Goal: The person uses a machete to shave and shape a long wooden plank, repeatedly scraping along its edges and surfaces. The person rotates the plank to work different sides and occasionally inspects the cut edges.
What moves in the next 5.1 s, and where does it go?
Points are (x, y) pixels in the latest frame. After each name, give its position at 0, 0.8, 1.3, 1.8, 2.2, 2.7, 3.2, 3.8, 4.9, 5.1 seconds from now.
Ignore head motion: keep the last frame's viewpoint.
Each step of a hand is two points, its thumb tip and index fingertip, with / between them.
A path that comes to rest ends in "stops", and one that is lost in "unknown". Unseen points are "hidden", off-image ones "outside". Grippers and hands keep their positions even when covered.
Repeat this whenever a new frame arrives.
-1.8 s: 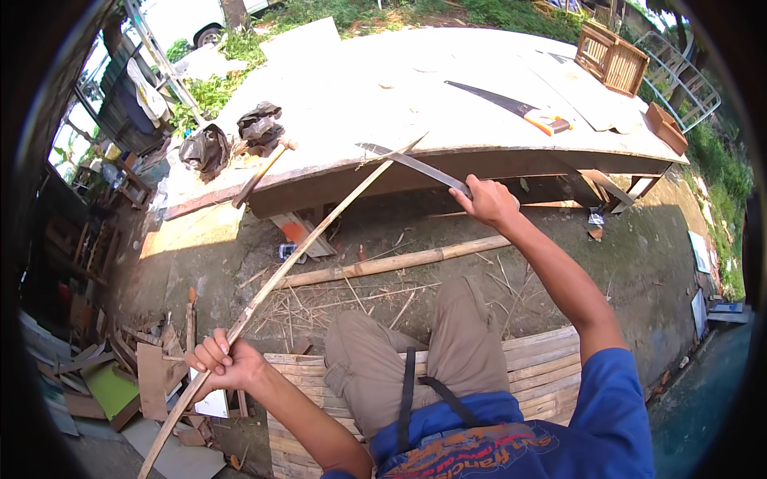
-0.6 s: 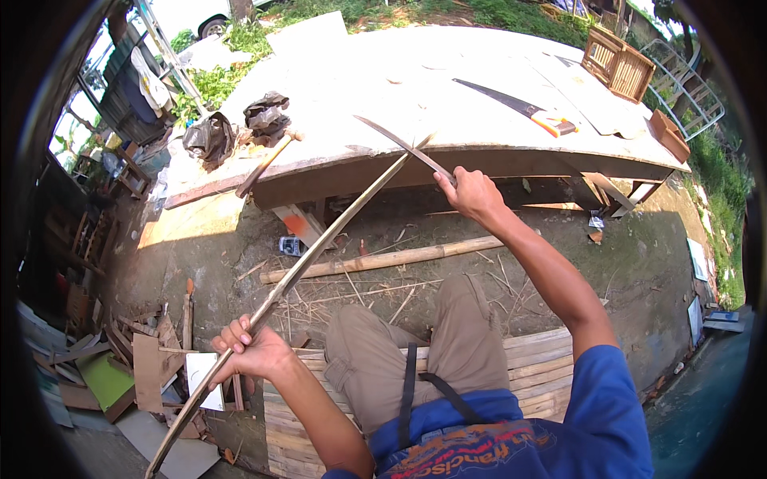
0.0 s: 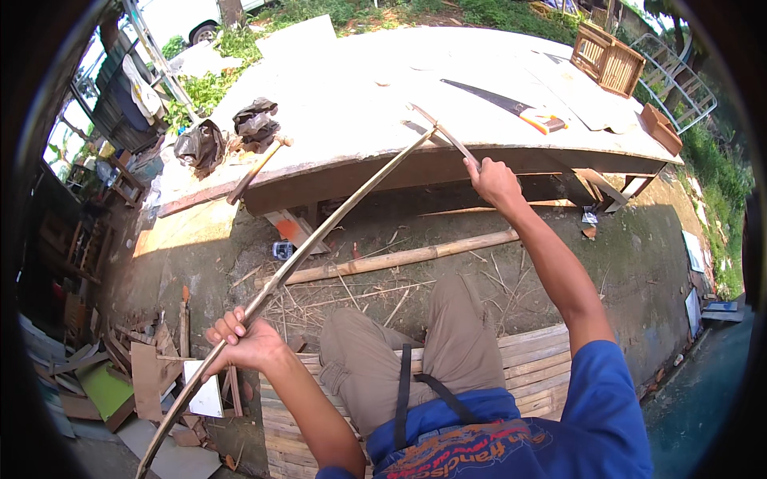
long split bamboo plank: (276, 283) (268, 288) (261, 292) (270, 299) (266, 301) (244, 313) (253, 303) (266, 294) (252, 308) (252, 310)
machete with wooden handle: (453, 140) (471, 140) (334, 260) (407, 170) (410, 180) (427, 163) (427, 157) (443, 147) (405, 182) (372, 251)
left hand: (198, 386)/(218, 342) (194, 378)/(212, 339) (172, 385)/(200, 356) (187, 394)/(212, 360) (183, 398)/(206, 363) (173, 409)/(193, 376) (180, 374)/(202, 352) (188, 375)/(210, 351) (182, 366)/(199, 350) (182, 378)/(199, 352)
right hand: (465, 161)/(484, 179) (483, 161)/(495, 181) (373, 264)/(401, 250) (424, 195)/(450, 203) (439, 187)/(463, 192) (447, 181)/(467, 185) (440, 177)/(461, 189) (452, 167)/(472, 179) (425, 200)/(447, 203) (405, 266)/(432, 255)

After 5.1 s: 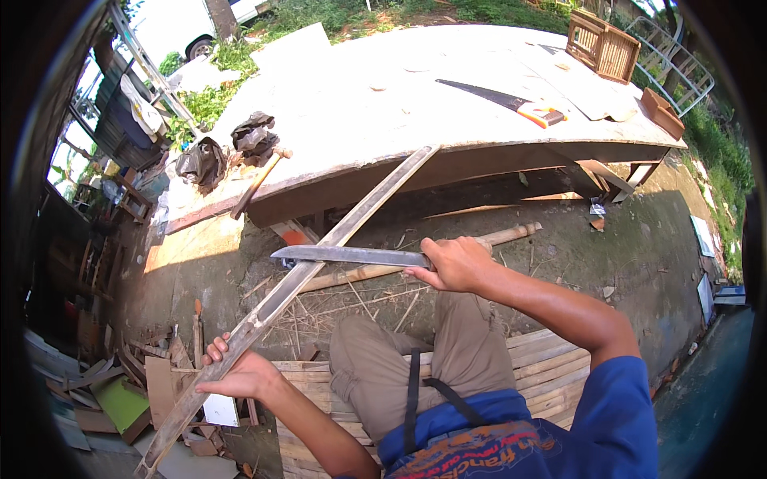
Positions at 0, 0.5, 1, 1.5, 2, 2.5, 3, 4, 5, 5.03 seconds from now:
long split bamboo plank: (261, 320) (252, 313) (258, 310) (288, 327) (337, 329) (372, 303) (382, 321) (378, 308) (389, 309) (389, 307)
machete with wooden handle: (378, 256) (474, 152) (485, 237) (464, 242) (427, 257) (497, 253) (495, 272) (496, 253) (473, 260) (475, 260)
left hand: (195, 387)/(211, 362) (185, 393)/(193, 352) (195, 359)/(207, 342) (215, 371)/(233, 368) (265, 377)/(284, 366) (274, 341)/(289, 322) (284, 381)/(309, 359) (292, 343)/(312, 317) (297, 338)/(319, 325) (297, 337)/(318, 324)
right hand: (412, 269)/(439, 256) (491, 171)/(511, 187) (486, 269)/(484, 276) (457, 273)/(445, 281) (418, 265)/(403, 278) (475, 258)/(450, 267) (467, 270)/(451, 273) (453, 272)/(453, 281) (446, 281)/(448, 279) (446, 281)/(448, 279)

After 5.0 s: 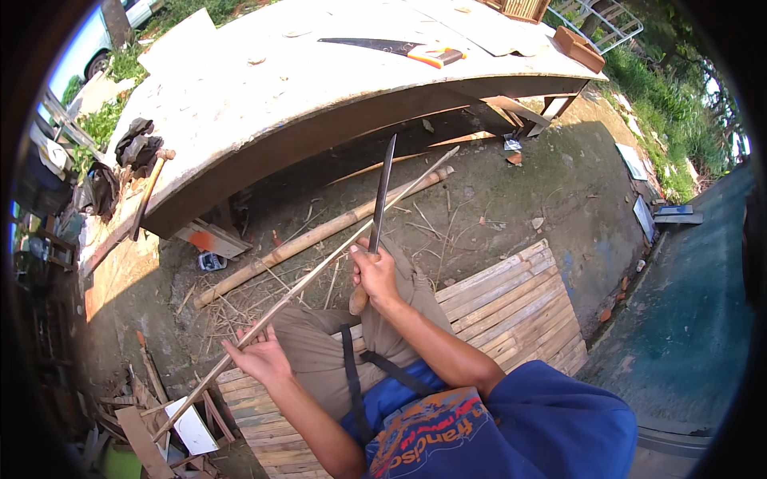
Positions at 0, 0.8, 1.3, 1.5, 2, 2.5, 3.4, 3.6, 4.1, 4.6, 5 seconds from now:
long split bamboo plank: (300, 289) (217, 341) (217, 326) (208, 317) (269, 278) (354, 203) (171, 238) (173, 240) (182, 231) (192, 255) (153, 292)
machete with wooden handle: (379, 218) (316, 252) (366, 213) (436, 205) (424, 182) (450, 154) (336, 224) (337, 220) (336, 227) (337, 243) (276, 265)
left hand: (221, 345)/(238, 325) (146, 432)/(153, 406) (137, 424)/(146, 400) (133, 427)/(142, 405) (211, 340)/(210, 299) (264, 280)/(292, 285) (151, 227)/(178, 231) (154, 225)/(178, 228) (156, 200)/(174, 196) (107, 219)/(153, 182) (56, 310)/(98, 264)
right hand: (352, 247)/(356, 244) (336, 291)/(337, 282) (393, 249)/(397, 242) (427, 226)/(431, 228) (389, 184)/(384, 186) (386, 173)/(385, 169) (331, 267)/(327, 259) (332, 261)/(329, 256) (338, 263)/(336, 263) (341, 267)/(346, 273) (297, 302)/(297, 301)

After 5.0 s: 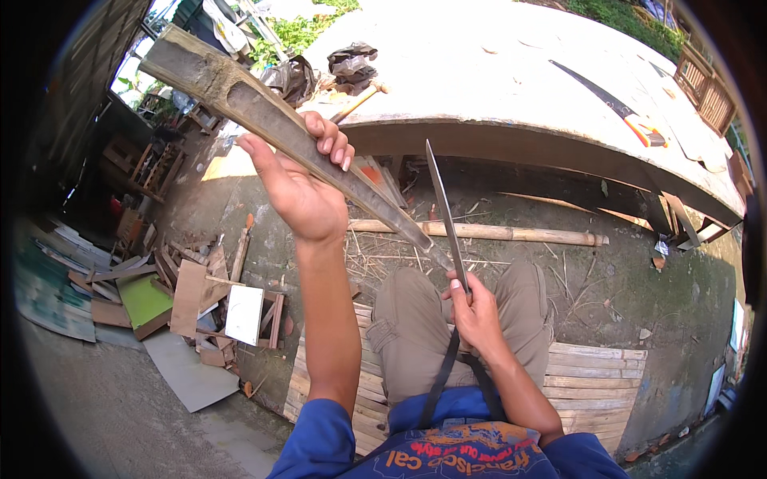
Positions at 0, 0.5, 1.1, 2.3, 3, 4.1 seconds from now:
long split bamboo plank: (366, 198) (341, 290) (343, 304) (367, 300) (364, 263) (374, 240)
machete with wooden handle: (453, 242) (377, 273) (370, 292) (363, 301) (416, 262) (463, 268)
left hand: (229, 145)/(313, 138) (205, 331)/(284, 305) (205, 360)/(275, 338) (215, 357)/(281, 349) (166, 309)/(239, 280) (203, 238)/(269, 231)
right hand: (453, 283)/(450, 281) (398, 311)/(400, 299) (398, 329)/(400, 320) (419, 321)/(421, 312) (437, 286)/(443, 289) (460, 283)/(462, 285)

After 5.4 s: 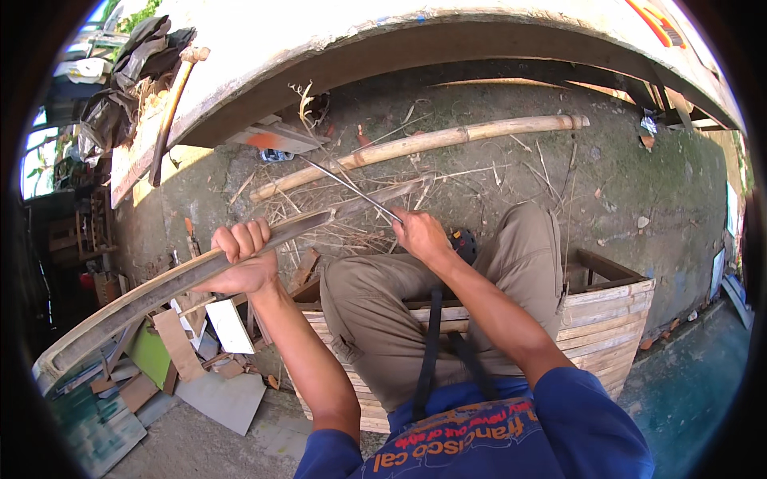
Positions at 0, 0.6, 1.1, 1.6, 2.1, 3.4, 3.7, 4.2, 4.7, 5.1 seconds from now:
long split bamboo plank: (294, 228) (309, 209) (322, 203) (327, 201) (327, 212) (164, 319) (238, 328) (282, 336) (303, 378) (317, 376)
machete with wooden handle: (367, 199) (402, 193) (424, 199) (429, 197) (440, 202) (432, 165) (424, 214) (427, 222) (321, 303) (309, 325)
left hand: (179, 291)/(231, 257) (167, 258)/(222, 236) (167, 247)/(228, 230) (166, 249)/(227, 228) (170, 260)/(228, 241) (107, 452)/(118, 431) (186, 384)/(212, 349) (205, 393)/(236, 376) (235, 422)/(285, 404) (260, 426)/(304, 413)
right hand: (403, 221)/(404, 214) (430, 217)/(436, 215) (436, 213)/(436, 216) (437, 212)/(438, 216) (437, 220)/(441, 222) (434, 193)/(443, 200) (419, 231)/(431, 250) (421, 237)/(434, 257) (365, 336)/(378, 323) (369, 332)/(379, 320)

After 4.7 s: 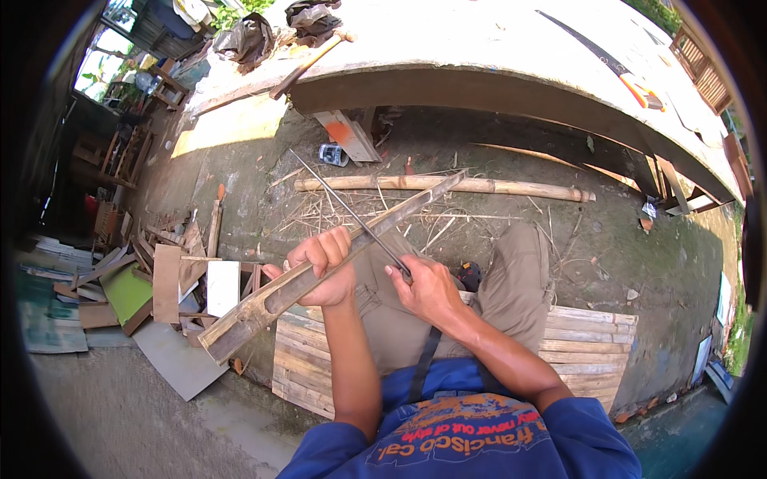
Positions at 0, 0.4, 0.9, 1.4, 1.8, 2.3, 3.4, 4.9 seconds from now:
long split bamboo plank: (354, 245) (361, 255) (374, 244) (382, 239) (389, 230) (388, 222) (327, 251) (323, 280)
machete with wooden handle: (368, 230) (346, 252) (407, 215) (409, 210) (436, 204) (426, 209) (437, 219) (303, 276)
left hand: (257, 274)/(317, 275) (275, 294)/(326, 298) (277, 289)/(326, 293) (281, 289)/(331, 296) (268, 274)/(315, 281) (262, 270)/(305, 279) (211, 340)/(248, 296) (274, 344)/(276, 303)
right hand: (395, 267)/(405, 266) (396, 269)/(405, 268) (431, 241)/(439, 242) (439, 228)/(446, 226) (448, 230)/(454, 229) (454, 229)/(458, 230) (435, 245)/(446, 255) (367, 355)/(362, 322)

